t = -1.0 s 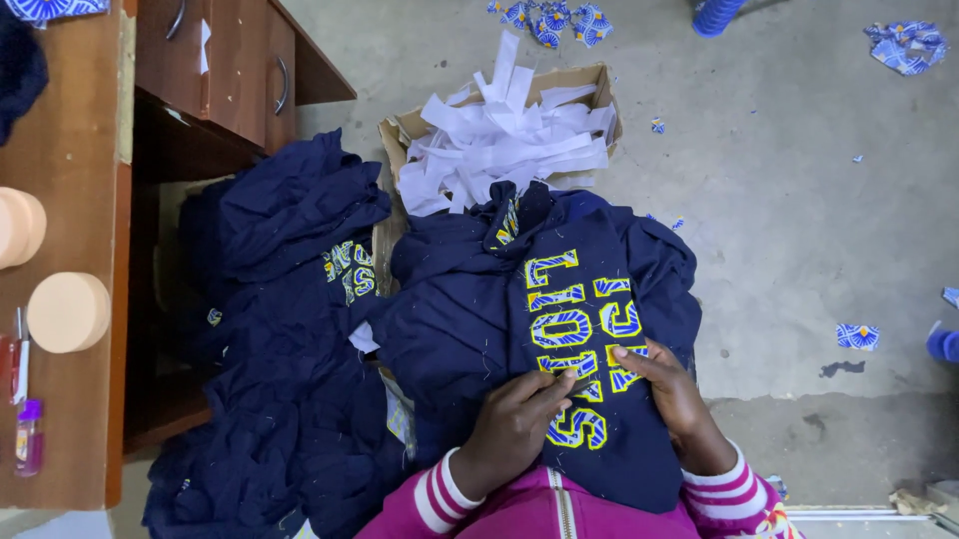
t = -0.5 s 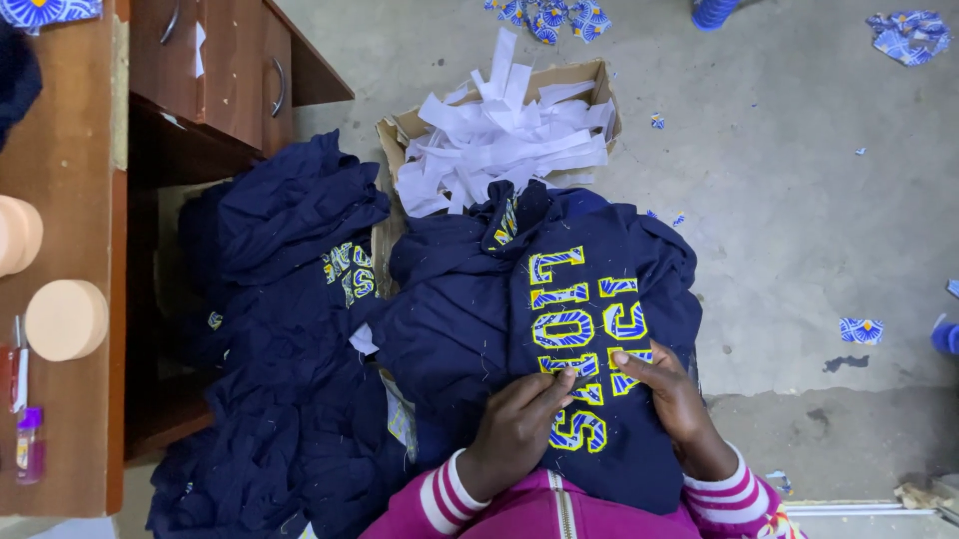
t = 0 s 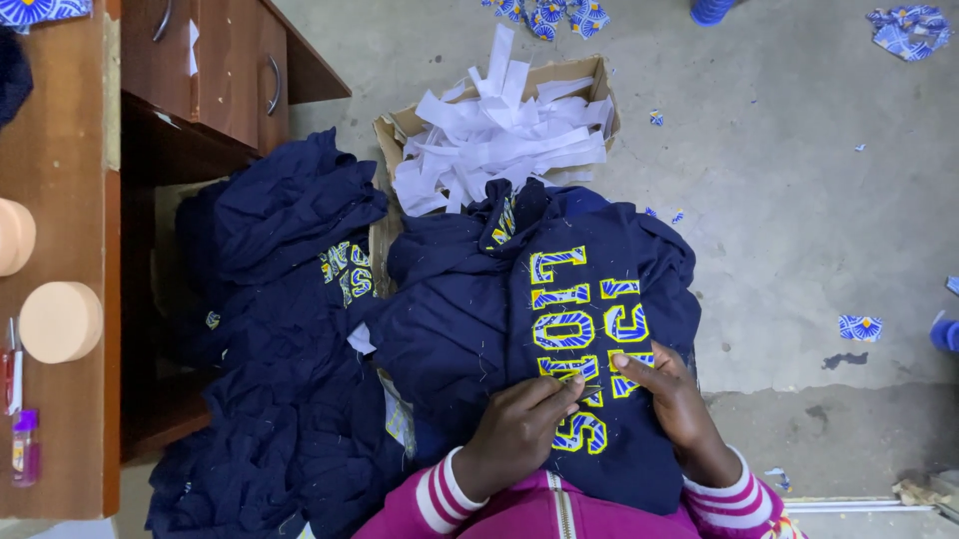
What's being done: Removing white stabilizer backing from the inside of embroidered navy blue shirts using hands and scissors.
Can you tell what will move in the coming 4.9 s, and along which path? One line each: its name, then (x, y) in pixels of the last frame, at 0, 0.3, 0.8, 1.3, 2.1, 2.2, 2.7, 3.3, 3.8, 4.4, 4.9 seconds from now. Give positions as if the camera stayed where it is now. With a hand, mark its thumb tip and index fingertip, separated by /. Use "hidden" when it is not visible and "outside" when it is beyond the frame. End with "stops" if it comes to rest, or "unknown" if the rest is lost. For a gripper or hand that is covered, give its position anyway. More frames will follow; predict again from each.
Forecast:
navy shirt with ISK LIONS embroidery: (590, 346) (593, 343) (595, 345) (599, 346) stops
small purple-handled thread scissors: (581, 394) (580, 391) (580, 383) (583, 389) (581, 366) (595, 378) (611, 381) (616, 381) (618, 381) (613, 373) (611, 373)
left hand: (572, 403)/(582, 380) (571, 405)/(576, 373) (569, 400)/(580, 375) (576, 404)/(582, 370) (582, 391)/(590, 346) (589, 397)/(598, 355) (598, 394)/(615, 365) (599, 396)/(617, 369) (596, 392)/(618, 369) (603, 386)/(621, 358) (597, 384)/(615, 354)
right hand: (619, 359)/(603, 351) (620, 357)/(604, 347) (623, 362)/(607, 352) (626, 370)/(611, 358) (669, 343)/(622, 341) (668, 344)/(620, 344) (658, 351)/(618, 347) (663, 352)/(621, 360) (687, 360)/(643, 353) (693, 357)/(644, 358) (683, 354)/(649, 357)

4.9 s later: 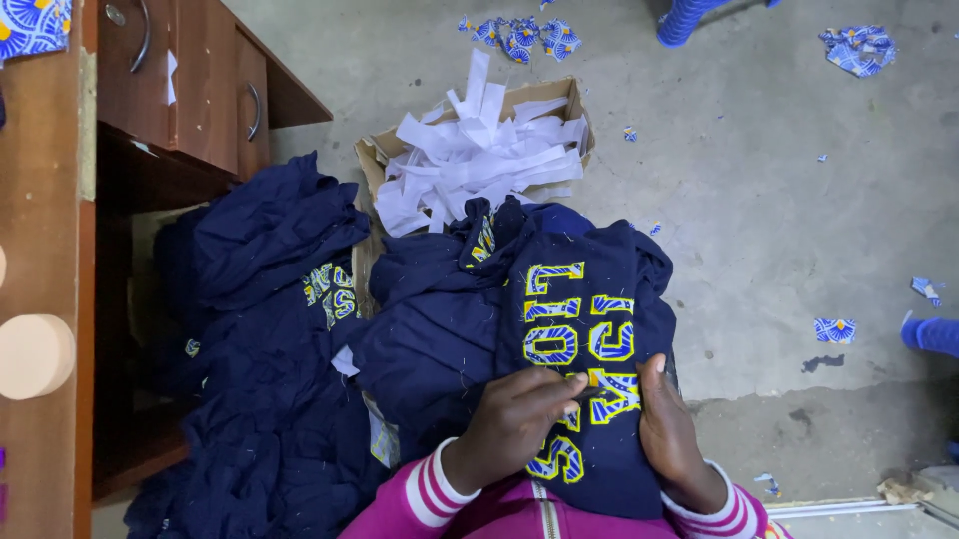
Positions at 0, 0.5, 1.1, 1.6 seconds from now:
navy shirt with ISK LIONS embroidery: (581, 362) (562, 355) (589, 348) (558, 362)
small purple-handled thread scissors: (581, 394) (585, 460) (492, 374) (432, 373)
left hand: (569, 405)/(584, 375) (598, 473)/(618, 457) (524, 385)/(524, 376) (465, 385)/(468, 379)
right hand: (655, 370)/(625, 374) (571, 366)/(537, 355) (613, 335)/(593, 324) (647, 347)/(603, 324)

